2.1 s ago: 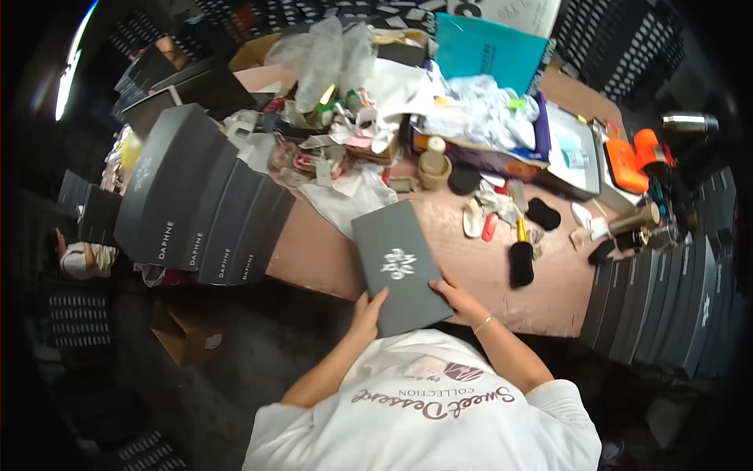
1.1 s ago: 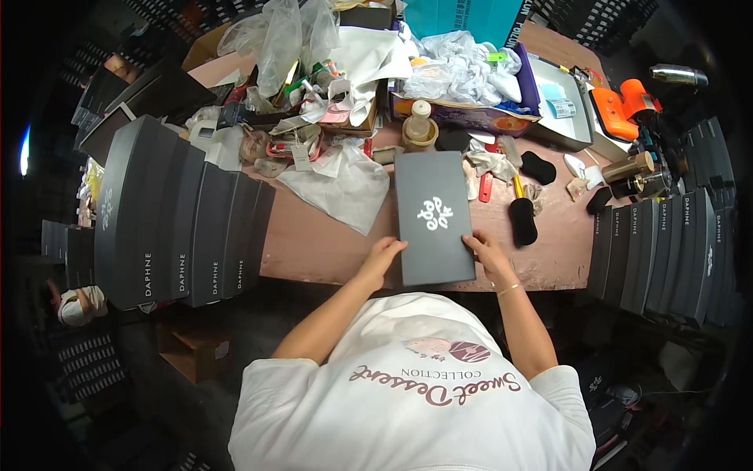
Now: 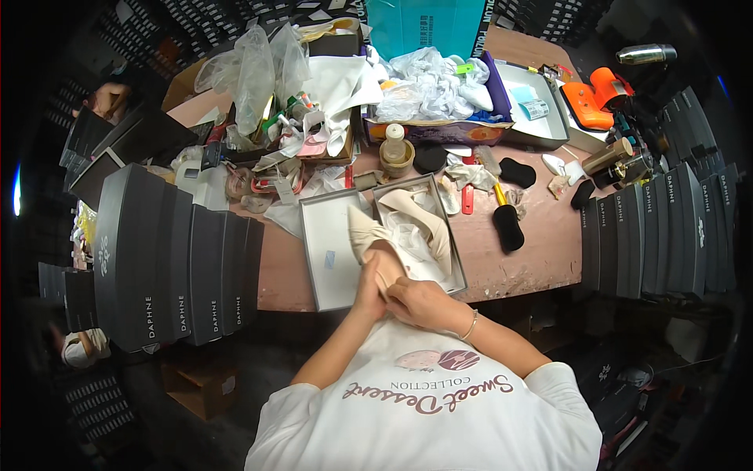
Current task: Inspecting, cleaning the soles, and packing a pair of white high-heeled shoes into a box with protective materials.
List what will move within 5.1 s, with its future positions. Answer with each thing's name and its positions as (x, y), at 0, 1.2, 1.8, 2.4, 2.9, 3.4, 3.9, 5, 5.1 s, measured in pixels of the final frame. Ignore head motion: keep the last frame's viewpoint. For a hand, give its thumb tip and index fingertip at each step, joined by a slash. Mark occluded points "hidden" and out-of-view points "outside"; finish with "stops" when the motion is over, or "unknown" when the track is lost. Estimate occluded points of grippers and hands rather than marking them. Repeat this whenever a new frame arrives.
white high-heeled shoe: (376, 250) (345, 232) stops
white high-heeled shoe: (421, 221) (406, 271) (474, 251) (445, 248) (440, 242) stops
white wrapping tissue: (412, 241) (412, 241) (428, 272) (386, 264) (399, 267) (392, 251) stops
left hand: (370, 254)/(385, 252) (402, 274)/(383, 252) (429, 292)/(432, 284) (403, 274)/(399, 260) (410, 241)/(398, 222) (432, 136)/(431, 125) (434, 138)/(434, 135) (390, 87)/(390, 84) (380, 90)/(381, 87)
right hand: (392, 311)/(394, 296) (432, 304)/(422, 267) (476, 268)/(481, 254) (462, 254)/(463, 240) (439, 107)/(443, 84) (467, 137)/(468, 131) (441, 129)/(437, 110) (414, 117)/(408, 113) (408, 120)/(400, 116)

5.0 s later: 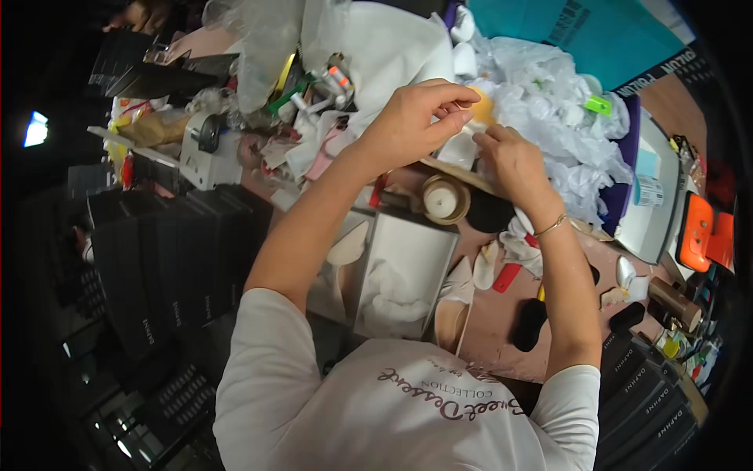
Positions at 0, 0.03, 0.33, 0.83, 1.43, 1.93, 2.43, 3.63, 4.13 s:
white high-heeled shoe: (351, 261) (351, 261) (351, 261) (322, 264) (383, 277) (313, 247) (333, 261) hidden (347, 267)
white foam toe insert: (459, 147) (454, 146) (446, 145) (509, 204) (484, 244) (518, 225) (494, 158) hidden hidden
left hand: (462, 111)/(467, 99) (441, 116)/(446, 103) (327, 247)/(307, 229) (318, 263)/(332, 257) (371, 281)/(398, 271) (311, 249)/(323, 250) (328, 260)/(332, 262) (502, 119)/(508, 97) (496, 77)/(502, 55)
right hand: (489, 153)/(484, 142) (478, 153)/(470, 142) (471, 148)/(460, 136) (527, 231)/(536, 199) (493, 269)/(511, 242) (529, 243)/(543, 217) (488, 134)/(497, 115) (512, 170)/(519, 149) (522, 152)/(533, 141)

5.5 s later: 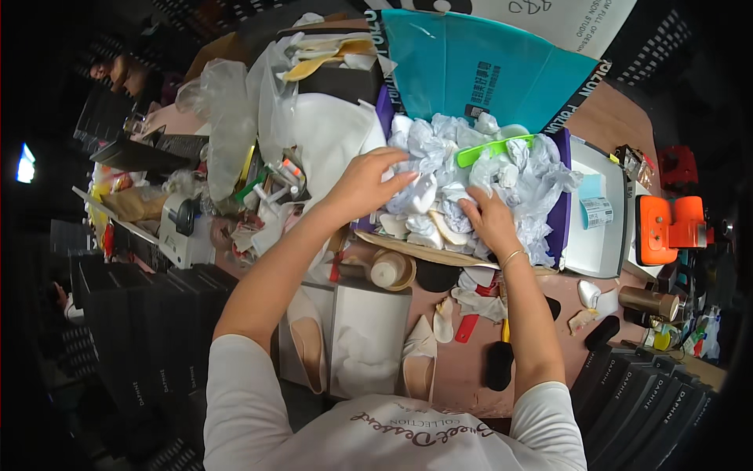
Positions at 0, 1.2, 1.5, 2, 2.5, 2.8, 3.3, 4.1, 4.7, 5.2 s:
white foam toe insert: (422, 193) (422, 193) (422, 193) (397, 222) (402, 217) (402, 217) (402, 217) hidden hidden hidden
green plastic shoe stick: (492, 150) (492, 150) (492, 150) (492, 150) (492, 150) (492, 150) (492, 150) (492, 150) (492, 150) (529, 136)
left hand: (412, 173)/(403, 153) (396, 132)/(403, 129) (418, 159)/(424, 147) (390, 213)/(412, 196) (410, 178)/(416, 161) (387, 196)/(402, 185) (417, 153)/(415, 139) (461, 174)/(451, 160) (460, 164)/(453, 157) (495, 165)/(497, 142)

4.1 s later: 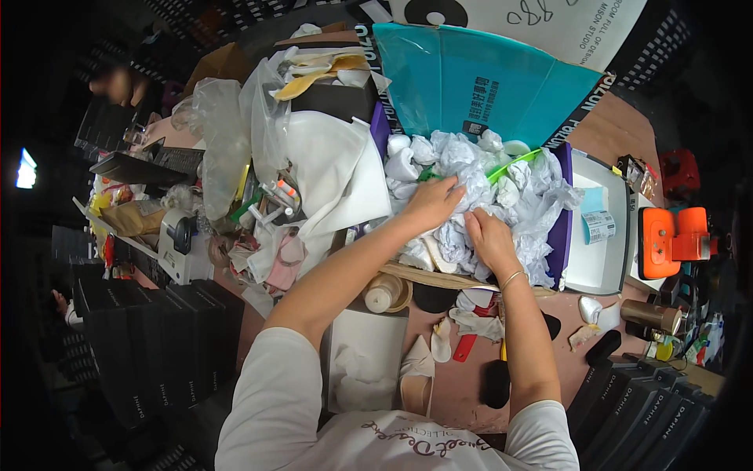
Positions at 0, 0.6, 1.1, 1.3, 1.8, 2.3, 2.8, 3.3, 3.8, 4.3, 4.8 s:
pile of crumpled white paper: (476, 203) (475, 209) (474, 206) (472, 208) (479, 205) (477, 200) (460, 198) (461, 191) (451, 191) (467, 185) (464, 188)
green plastic shoe stick: (513, 166) (513, 166) (528, 156) (518, 174) (414, 173) stops
left hand: (461, 192)/(451, 178) (461, 181)/(454, 174) (496, 182)/(499, 158) (499, 196)/(493, 173) (484, 199)/(499, 176) (480, 206)/(479, 193) (441, 183)/(441, 170) (423, 164)/(424, 163) (431, 174)/(433, 156) (455, 261)/(481, 221) (425, 212)/(444, 182)
right hand: (468, 216)/(473, 221) (465, 218)/(471, 223) (463, 219)/(469, 222) (462, 220)/(466, 222) (457, 220)/(460, 218) (446, 235)/(452, 217) (501, 209)/(520, 195) (443, 206)/(452, 183) (462, 244)/(466, 214) (511, 206)/(516, 194) (516, 220)/(521, 193)

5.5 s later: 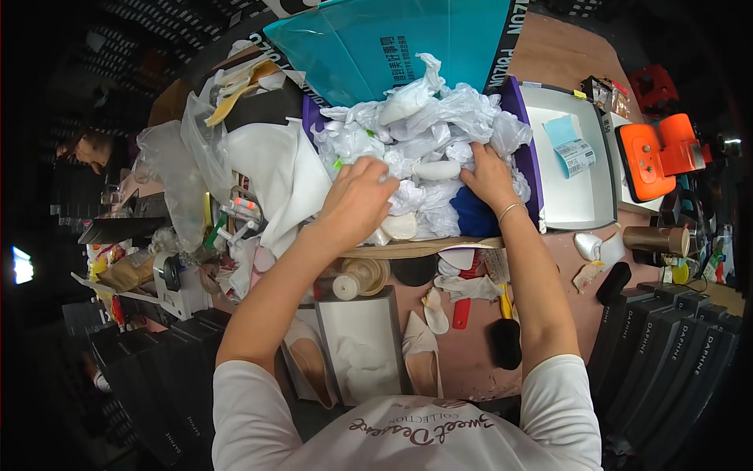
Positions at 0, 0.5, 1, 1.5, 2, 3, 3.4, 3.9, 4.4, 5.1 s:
white foam toe insert: (399, 226) (384, 226) (395, 230) (374, 241) (365, 247) (494, 216) (494, 216) hidden hidden hidden
left hand: (379, 212)/(392, 184) (384, 232)/(380, 218) (399, 227)/(398, 217) (351, 252)/(354, 235) (345, 256)/(342, 242) (391, 384)/(390, 371) (442, 408)/(444, 392) (441, 411)/(441, 401) (443, 409)/(444, 400) (419, 401)/(420, 387)
right hand: (463, 171)/(471, 141) (460, 172)/(470, 142) (462, 170)/(470, 141) (446, 183)/(451, 143) (449, 195)/(463, 162) (456, 275)/(464, 246) (430, 353)/(422, 343) (416, 345)/(414, 335) (429, 347)/(428, 330) (422, 344)/(418, 329)

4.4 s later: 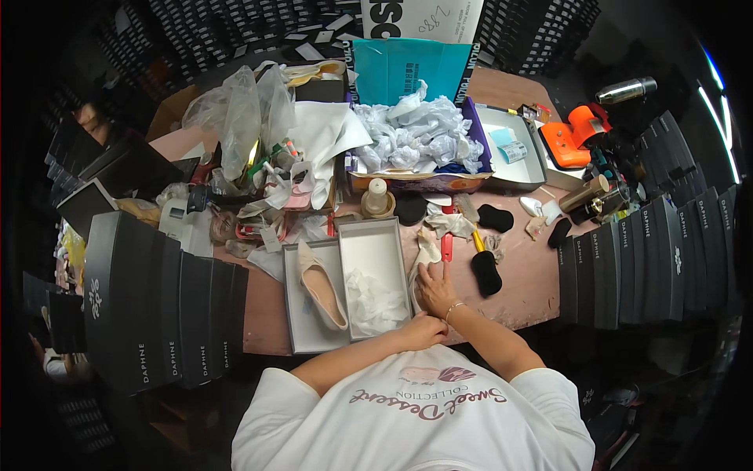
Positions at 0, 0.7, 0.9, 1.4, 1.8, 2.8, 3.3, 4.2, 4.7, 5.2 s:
white paper toe stuffing wad: hidden hidden hidden hidden hidden (428, 205) (428, 219) (439, 202) (444, 162) (443, 177)
left hand: (444, 340)/(442, 336) (426, 315)/(424, 301) (351, 271)/(350, 267) (345, 172)/(348, 164) (344, 166)/(347, 158) (346, 163)/(340, 156) (338, 168)/(332, 161) (343, 155)/(338, 147) (352, 168)/(357, 159) (364, 177)/(361, 172)
right hand: (420, 289)/(418, 275) (414, 288)/(409, 277) (420, 287)/(415, 277) (415, 294)/(411, 284) (421, 295)/(416, 283) (437, 204)/(437, 191) (436, 224)/(436, 212) (445, 210)/(454, 190) (439, 172)/(445, 165) (437, 180)/(442, 178)

